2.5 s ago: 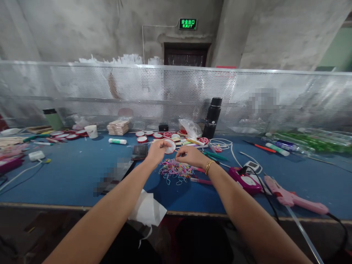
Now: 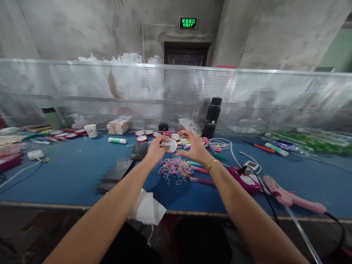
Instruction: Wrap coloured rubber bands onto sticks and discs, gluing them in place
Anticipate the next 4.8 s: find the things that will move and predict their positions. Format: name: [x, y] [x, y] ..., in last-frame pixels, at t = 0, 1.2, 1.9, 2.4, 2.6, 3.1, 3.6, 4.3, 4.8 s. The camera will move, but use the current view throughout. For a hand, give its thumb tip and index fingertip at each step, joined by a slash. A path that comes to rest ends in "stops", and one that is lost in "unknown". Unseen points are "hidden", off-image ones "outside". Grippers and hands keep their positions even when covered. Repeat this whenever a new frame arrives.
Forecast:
left hand: [169, 147]/[168, 143] [173, 146]/[170, 140] [175, 150]/[173, 142] [176, 146]/[173, 144] [176, 145]/[172, 144] [176, 147]/[172, 144] [175, 147]/[175, 141] [171, 140]/[167, 142] [172, 141]/[170, 143]
right hand: [175, 154]/[179, 132] [171, 157]/[176, 141] [170, 159]/[176, 143] [168, 160]/[174, 143] [168, 160]/[174, 143] [168, 160]/[174, 143] [168, 158]/[172, 143] [168, 155]/[169, 147] [171, 150]/[170, 147]

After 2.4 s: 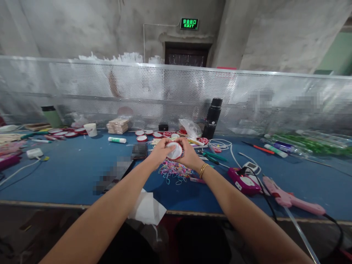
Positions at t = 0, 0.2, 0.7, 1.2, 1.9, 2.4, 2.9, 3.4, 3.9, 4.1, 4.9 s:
left hand: [176, 146]/[173, 144] [176, 145]/[173, 144] [177, 147]/[172, 144] [175, 147]/[175, 141] [172, 140]/[168, 142] [173, 141]/[170, 143] [173, 144]/[173, 146] [170, 155]/[172, 145] [170, 157]/[170, 140] [170, 156]/[171, 137] [172, 143]/[169, 144]
right hand: [168, 160]/[174, 143] [168, 160]/[174, 143] [168, 160]/[174, 143] [168, 158]/[173, 143] [168, 155]/[170, 147] [171, 150]/[171, 147] [179, 142]/[179, 145] [174, 150]/[176, 150] stops

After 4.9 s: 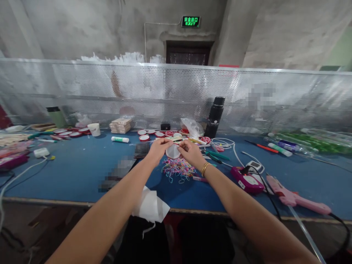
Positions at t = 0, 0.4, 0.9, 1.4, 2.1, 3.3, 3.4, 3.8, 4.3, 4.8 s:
left hand: [174, 142]/[172, 143] [175, 144]/[171, 145] [174, 143]/[171, 142] [173, 144]/[170, 144] [176, 143]/[174, 142] [181, 155]/[179, 143] [180, 155]/[179, 143] [181, 156]/[181, 144] [182, 156]/[182, 146] [175, 142]/[174, 141]

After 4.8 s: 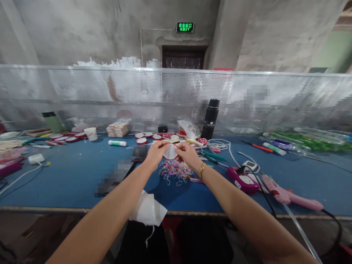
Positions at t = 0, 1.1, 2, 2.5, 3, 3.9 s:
right hand: [174, 149]/[178, 150] [175, 152]/[175, 149] [175, 152]/[175, 151] [176, 146]/[177, 148] [178, 164]/[175, 161] [178, 157]/[178, 159]

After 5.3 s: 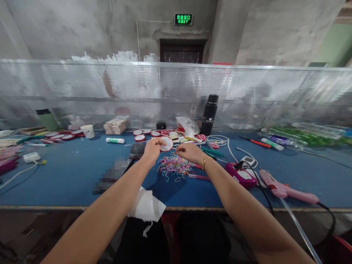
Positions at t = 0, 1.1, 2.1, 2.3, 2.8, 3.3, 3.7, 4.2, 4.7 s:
small coloured rubber band: hidden [173, 156] [172, 150] [172, 148] [172, 148] [171, 142] [172, 146] [170, 147] [172, 143]
left hand: [162, 147]/[165, 145] [162, 147]/[165, 144] [170, 147]/[170, 147] [173, 146]/[171, 149] [173, 146]/[171, 149] [175, 154]/[173, 151] [175, 150]/[172, 150] [165, 145]/[165, 147] [169, 147]/[170, 145]
right hand: [179, 153]/[176, 155] [173, 155]/[174, 157] [172, 148]/[175, 150] [173, 147]/[175, 149] [173, 147]/[175, 149] [175, 143]/[177, 146] [173, 146]/[175, 149] [171, 149]/[174, 152] [173, 148]/[171, 131]

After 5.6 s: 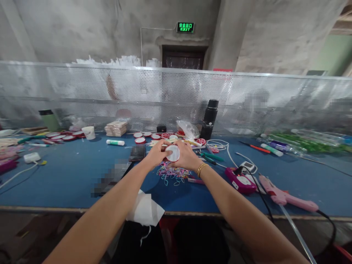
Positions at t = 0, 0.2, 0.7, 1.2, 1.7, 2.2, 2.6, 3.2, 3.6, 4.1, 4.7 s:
left hand: [175, 152]/[170, 146] [175, 152]/[170, 147] [174, 148]/[168, 144] [171, 150]/[169, 144] [172, 150]/[170, 144] [172, 151]/[171, 145] [169, 148]/[168, 142] [166, 147]/[165, 142] [166, 143]/[166, 145] [168, 144]/[165, 145] [169, 145]/[165, 146]
right hand: [167, 167]/[172, 147] [168, 166]/[172, 147] [167, 162]/[173, 144] [167, 164]/[171, 144] [167, 161]/[172, 146] [166, 163]/[171, 144] [166, 159]/[171, 144] [175, 144]/[176, 148] [173, 150]/[175, 151] stops

